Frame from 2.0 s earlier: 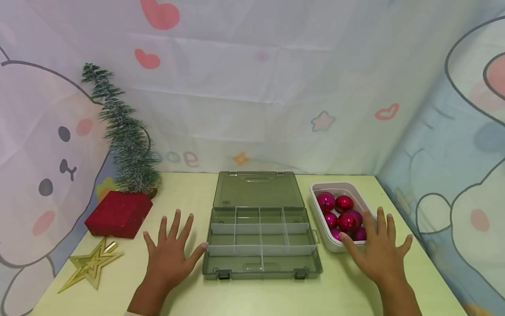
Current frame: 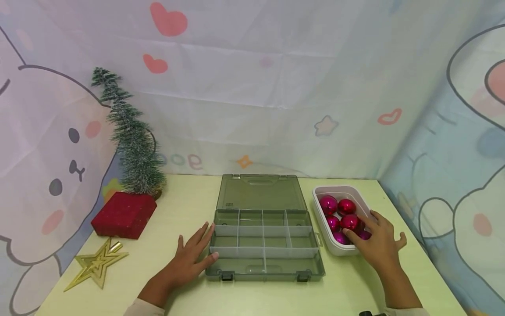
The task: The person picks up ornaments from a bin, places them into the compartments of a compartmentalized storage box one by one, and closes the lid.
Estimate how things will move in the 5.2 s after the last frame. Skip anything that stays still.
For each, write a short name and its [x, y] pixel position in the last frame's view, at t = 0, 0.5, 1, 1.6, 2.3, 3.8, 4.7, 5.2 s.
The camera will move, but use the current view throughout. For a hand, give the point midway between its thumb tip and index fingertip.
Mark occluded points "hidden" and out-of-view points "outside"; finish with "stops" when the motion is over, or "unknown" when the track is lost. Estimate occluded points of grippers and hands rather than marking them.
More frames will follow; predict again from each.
shiny red ball ornament: [350, 224] [353, 217] [352, 215] [339, 210] [315, 205] [252, 208] [231, 211] [228, 214]
right hand: [343, 219] [345, 212] [346, 210] [333, 205] [311, 202] [251, 204] [231, 206] [228, 207]

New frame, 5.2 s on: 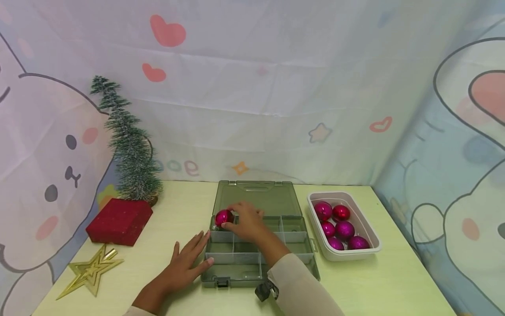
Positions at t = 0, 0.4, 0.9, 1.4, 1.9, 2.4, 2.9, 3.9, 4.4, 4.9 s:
right hand: [224, 213] [224, 216] [223, 218] [224, 217] [223, 218] [236, 208] [256, 204] [307, 202] [319, 201] [319, 205]

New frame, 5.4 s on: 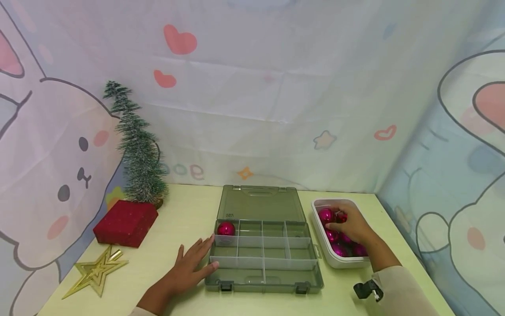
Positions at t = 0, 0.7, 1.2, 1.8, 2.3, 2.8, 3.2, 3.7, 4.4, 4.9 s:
shiny magenta ball ornament: [327, 216] [331, 212] [332, 205] [311, 206] [290, 209] [273, 212] [264, 216] [257, 220] [253, 225] [252, 226]
right hand: [319, 214] [325, 208] [327, 199] [308, 201] [288, 205] [273, 207] [264, 210] [257, 215] [253, 219] [253, 219]

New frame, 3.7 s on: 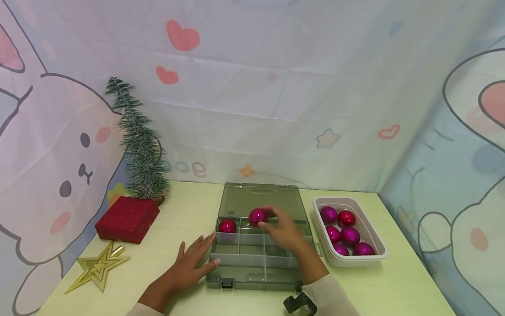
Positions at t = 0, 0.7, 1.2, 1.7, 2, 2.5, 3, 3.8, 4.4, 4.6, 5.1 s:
shiny magenta ball ornament: [258, 218] [254, 223] [253, 224] [254, 225] [252, 225] [251, 227] stops
right hand: [258, 214] [254, 217] [254, 217] [253, 218] [252, 218] [251, 220] [250, 220] [249, 221] [261, 217] [269, 216] [295, 213]

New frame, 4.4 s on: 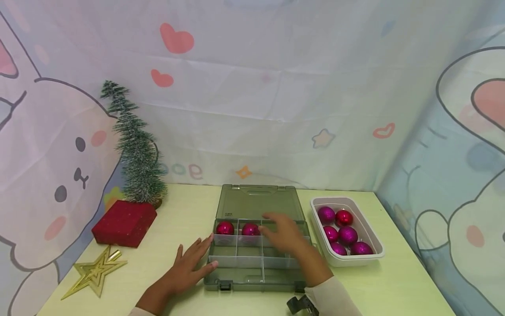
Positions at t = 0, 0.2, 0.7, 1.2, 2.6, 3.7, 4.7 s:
shiny magenta ball ornament: [331, 234] [331, 234] [331, 234] [331, 234] [331, 234] [331, 232] [338, 218]
right hand: [259, 218] [267, 217] [292, 214] [315, 215] [324, 224] [322, 228] [331, 211]

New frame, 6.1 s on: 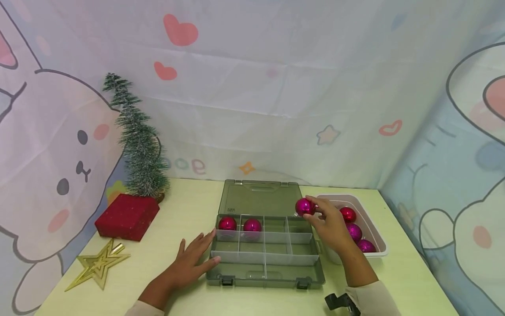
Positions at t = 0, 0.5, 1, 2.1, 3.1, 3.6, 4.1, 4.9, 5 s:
shiny magenta ball ornament: [305, 208] [290, 211] [282, 214] [277, 221] [275, 224] stops
right hand: [300, 204] [285, 207] [278, 210] [273, 216] stops

